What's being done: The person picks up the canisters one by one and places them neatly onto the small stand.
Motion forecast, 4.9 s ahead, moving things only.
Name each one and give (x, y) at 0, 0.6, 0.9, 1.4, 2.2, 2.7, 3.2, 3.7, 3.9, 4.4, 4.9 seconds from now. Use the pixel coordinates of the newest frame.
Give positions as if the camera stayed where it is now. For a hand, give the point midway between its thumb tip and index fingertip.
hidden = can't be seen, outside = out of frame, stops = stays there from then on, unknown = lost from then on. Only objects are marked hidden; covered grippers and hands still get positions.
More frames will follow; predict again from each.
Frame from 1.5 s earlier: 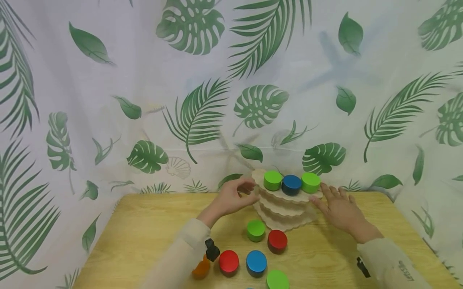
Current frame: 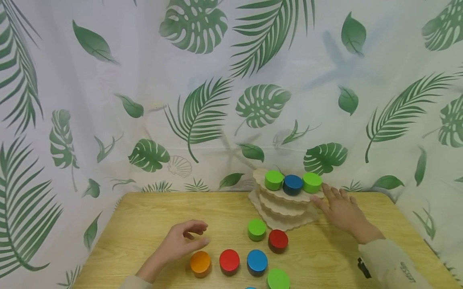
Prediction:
orange canister: (200, 264) (200, 264) (200, 264) (200, 264) (200, 262) (201, 251) (204, 225) (213, 208) (217, 200) (228, 189) (239, 180)
left hand: (217, 225) (212, 241) (211, 245) (213, 248) (213, 251) (214, 242) (216, 217) (224, 201) (228, 195) (238, 185) (248, 177)

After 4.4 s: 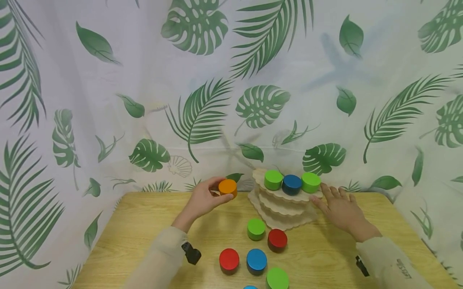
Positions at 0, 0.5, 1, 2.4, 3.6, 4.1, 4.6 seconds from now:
orange canister: (228, 189) (239, 180) (247, 175) (255, 171) (258, 170) stops
left hand: (238, 184) (248, 177) (255, 172) (261, 165) (264, 168) (254, 178) (247, 196)

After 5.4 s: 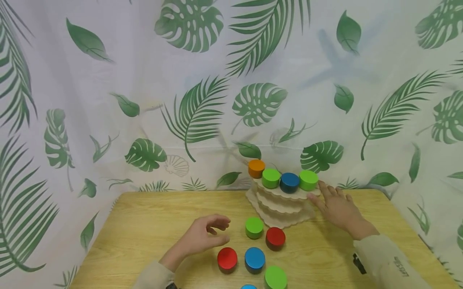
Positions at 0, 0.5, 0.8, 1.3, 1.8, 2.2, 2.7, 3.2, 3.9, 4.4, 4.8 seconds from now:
red canister: (227, 260) (227, 260) (227, 260) (227, 260) (227, 260) (227, 259) (228, 259) (233, 243) (259, 224) (276, 218) (279, 214)
left hand: (237, 222) (234, 235) (234, 241) (236, 245) (236, 247) (236, 249) (236, 248) (242, 233) (265, 216) (280, 211) (284, 208)

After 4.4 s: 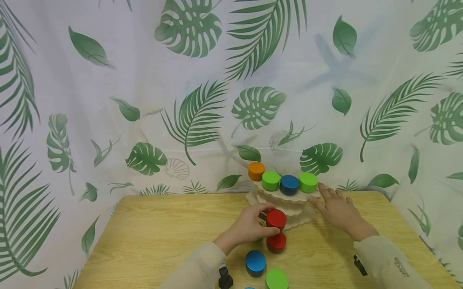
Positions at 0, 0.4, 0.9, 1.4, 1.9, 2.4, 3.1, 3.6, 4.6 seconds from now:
red canister: (276, 220) (279, 216) (284, 214) (286, 213) (288, 212) (289, 212) (292, 210) stops
left hand: (280, 213) (284, 210) (288, 209) (291, 208) stops

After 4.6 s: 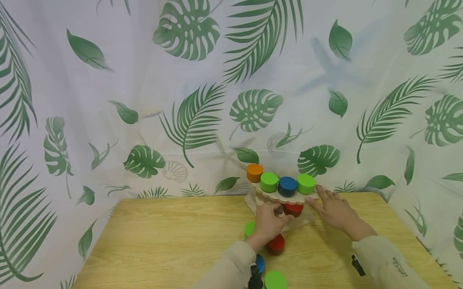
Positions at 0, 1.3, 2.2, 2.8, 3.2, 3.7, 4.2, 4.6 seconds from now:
green canister: (251, 230) (251, 230) (251, 230) (251, 230) (253, 232) (253, 231) (255, 229) (260, 222)
left hand: (291, 209) (257, 214) (258, 219) (259, 221) (259, 223) (260, 223) (262, 221) (266, 214)

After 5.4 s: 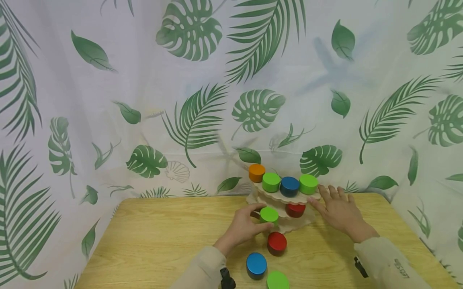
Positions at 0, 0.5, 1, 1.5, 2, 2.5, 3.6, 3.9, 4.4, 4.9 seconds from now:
green canister: (269, 217) (273, 214) (274, 211) (275, 209) stops
left hand: (273, 209) (279, 208) (279, 205) (280, 203) (278, 202) (279, 200) (280, 200) (275, 201) (265, 213) (258, 226)

